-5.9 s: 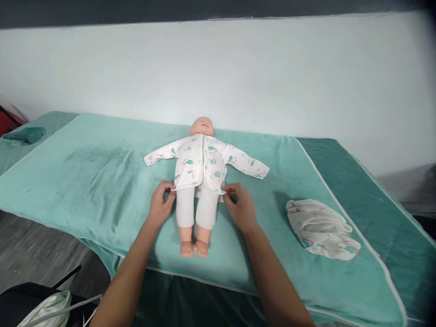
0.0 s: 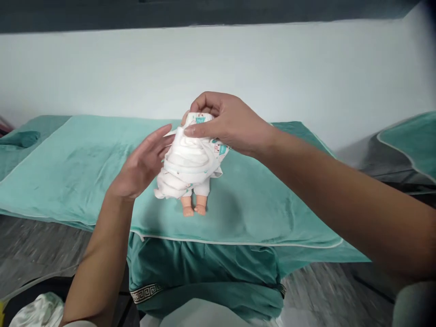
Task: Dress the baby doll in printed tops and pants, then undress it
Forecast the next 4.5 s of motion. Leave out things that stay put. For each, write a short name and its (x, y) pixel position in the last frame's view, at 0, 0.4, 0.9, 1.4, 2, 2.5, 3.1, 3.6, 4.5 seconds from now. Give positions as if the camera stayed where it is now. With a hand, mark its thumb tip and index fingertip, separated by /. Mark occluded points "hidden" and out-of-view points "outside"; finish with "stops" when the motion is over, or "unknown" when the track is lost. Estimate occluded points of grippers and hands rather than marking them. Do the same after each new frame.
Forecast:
white printed baby pants: (191, 159) (180, 158) (178, 150) (184, 155) (190, 168) (195, 173) (202, 173) (200, 170) (196, 171)
left hand: (157, 174)/(175, 132) (176, 129)/(165, 136) (153, 96)/(144, 115) (200, 125)/(178, 97) (193, 120)/(179, 124) (204, 150)/(197, 148) (206, 155)/(202, 147) (196, 161)/(196, 148) (190, 159)/(196, 152)
right hand: (182, 135)/(192, 121) (162, 125)/(183, 119) (174, 133)/(187, 114) (184, 80)/(210, 95) (187, 148)/(195, 146) (198, 149)/(200, 152) (203, 142)/(203, 143) unknown

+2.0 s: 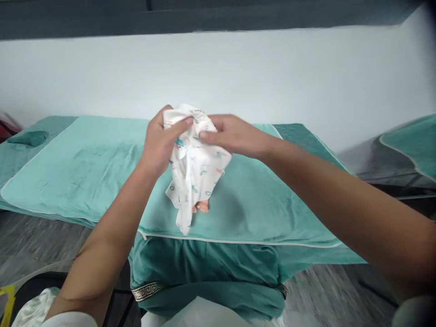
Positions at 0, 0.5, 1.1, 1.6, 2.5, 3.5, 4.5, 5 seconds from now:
white printed baby pants: (195, 163) (199, 169) (205, 169) (204, 166) (200, 168) (204, 219) (198, 202) (203, 193)
baby doll: (202, 205) (202, 205) (202, 205) (202, 205) (202, 205) (202, 205) (198, 150) (198, 148)
left hand: (198, 119)/(185, 122) (208, 147)/(201, 146) (210, 152)/(205, 145) (200, 158)/(199, 146) (195, 156)/(200, 150) (197, 204)/(201, 203) (192, 190)/(195, 186) (215, 182)/(212, 179)
right hand: (193, 143)/(200, 143) (203, 146)/(204, 150) (207, 139)/(207, 141) unknown

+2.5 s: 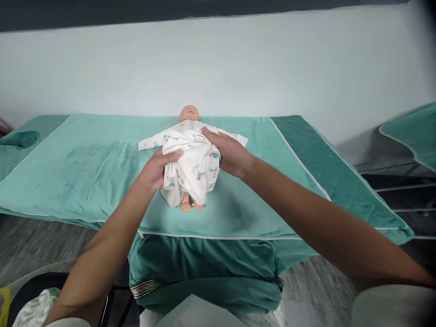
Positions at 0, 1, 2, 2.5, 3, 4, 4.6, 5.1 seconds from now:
white printed baby pants: (191, 166) (199, 217) (193, 200) (197, 191) (199, 177) (188, 170) stops
baby doll: (190, 118) (190, 118) (192, 147) stops
left hand: (185, 153)/(192, 147) (192, 202)/(196, 201) (187, 188)/(190, 183) (208, 180)/(206, 177) (210, 162)/(207, 158) (189, 155)/(185, 152) (184, 150)/(181, 154) (187, 155)/(184, 156)
right hand: (199, 128)/(188, 141) (202, 203)/(200, 202) (197, 188)/(194, 182) (213, 175)/(212, 172) (216, 161)/(210, 162) (186, 153)/(190, 155) (189, 149)/(196, 152) (189, 157)/(190, 157)

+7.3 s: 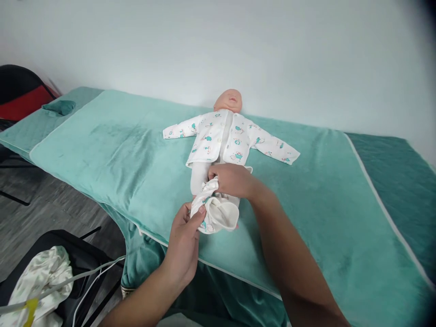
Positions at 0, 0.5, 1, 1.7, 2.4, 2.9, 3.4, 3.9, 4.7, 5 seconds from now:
white printed baby pants: (215, 209) (211, 213) (211, 214) (207, 202) (202, 189) (205, 187) stops
left hand: (204, 205)/(205, 208) (195, 216)/(193, 217) (194, 209)/(193, 214) (183, 178)/(183, 181) (186, 144)/(185, 160) (190, 184)/(186, 196) (185, 168)/(182, 174) (191, 150)/(189, 148) (170, 140)/(168, 148) (171, 148)/(165, 144)
right hand: (209, 186)/(213, 183) (210, 193)/(211, 187) (209, 191)/(210, 188) (203, 188)/(210, 186) (206, 175)/(201, 171) (210, 171)/(210, 173) (209, 172)/(207, 171) (226, 157)/(234, 155) (279, 162)/(281, 166) (273, 160)/(277, 169)

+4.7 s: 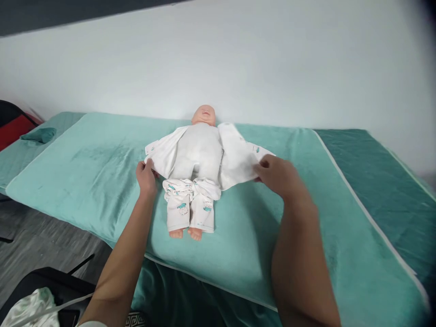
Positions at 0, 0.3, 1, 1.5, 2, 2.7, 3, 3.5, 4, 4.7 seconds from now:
white printed baby pants: (191, 202) (191, 202) (191, 202) (192, 201) (192, 203) (191, 196) (192, 197) (194, 195) (194, 187) (195, 187)
left hand: (151, 160)/(150, 168) (154, 167)/(147, 164) (168, 151)/(167, 154) (159, 156)/(158, 155) (174, 195)/(173, 192) (180, 165)/(178, 166) (185, 170)/(183, 172) (178, 171)/(181, 172) (168, 158)/(170, 159) (185, 159)/(181, 159)
right hand: (256, 170)/(258, 174) (250, 168)/(255, 177) (211, 163)/(214, 149) (205, 182)/(215, 184) (204, 189)/(211, 187) (193, 187)/(200, 184) (197, 178)/(197, 181) (218, 176)/(224, 179) (224, 162)/(228, 163) (214, 157)/(214, 154)

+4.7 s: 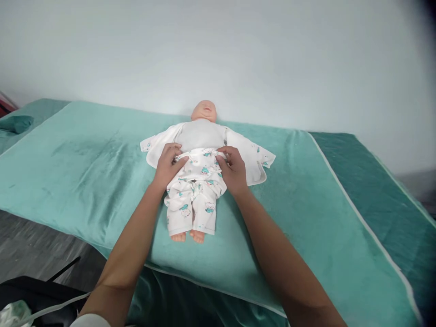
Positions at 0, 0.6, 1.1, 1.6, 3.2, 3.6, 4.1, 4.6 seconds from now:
left hand: (186, 156)/(180, 157) (177, 149)/(177, 149) (185, 151)/(188, 154) (181, 148)/(187, 153) (182, 149)/(196, 152) (184, 144)/(197, 151) (184, 143)/(195, 151) (179, 147)/(179, 149)
right hand: (218, 155)/(217, 152) (217, 164)/(223, 165) (215, 163)/(219, 154) (217, 158)/(225, 153) (209, 161)/(210, 154) (210, 160)/(214, 146) (216, 155)/(220, 156) (218, 156)/(220, 157)

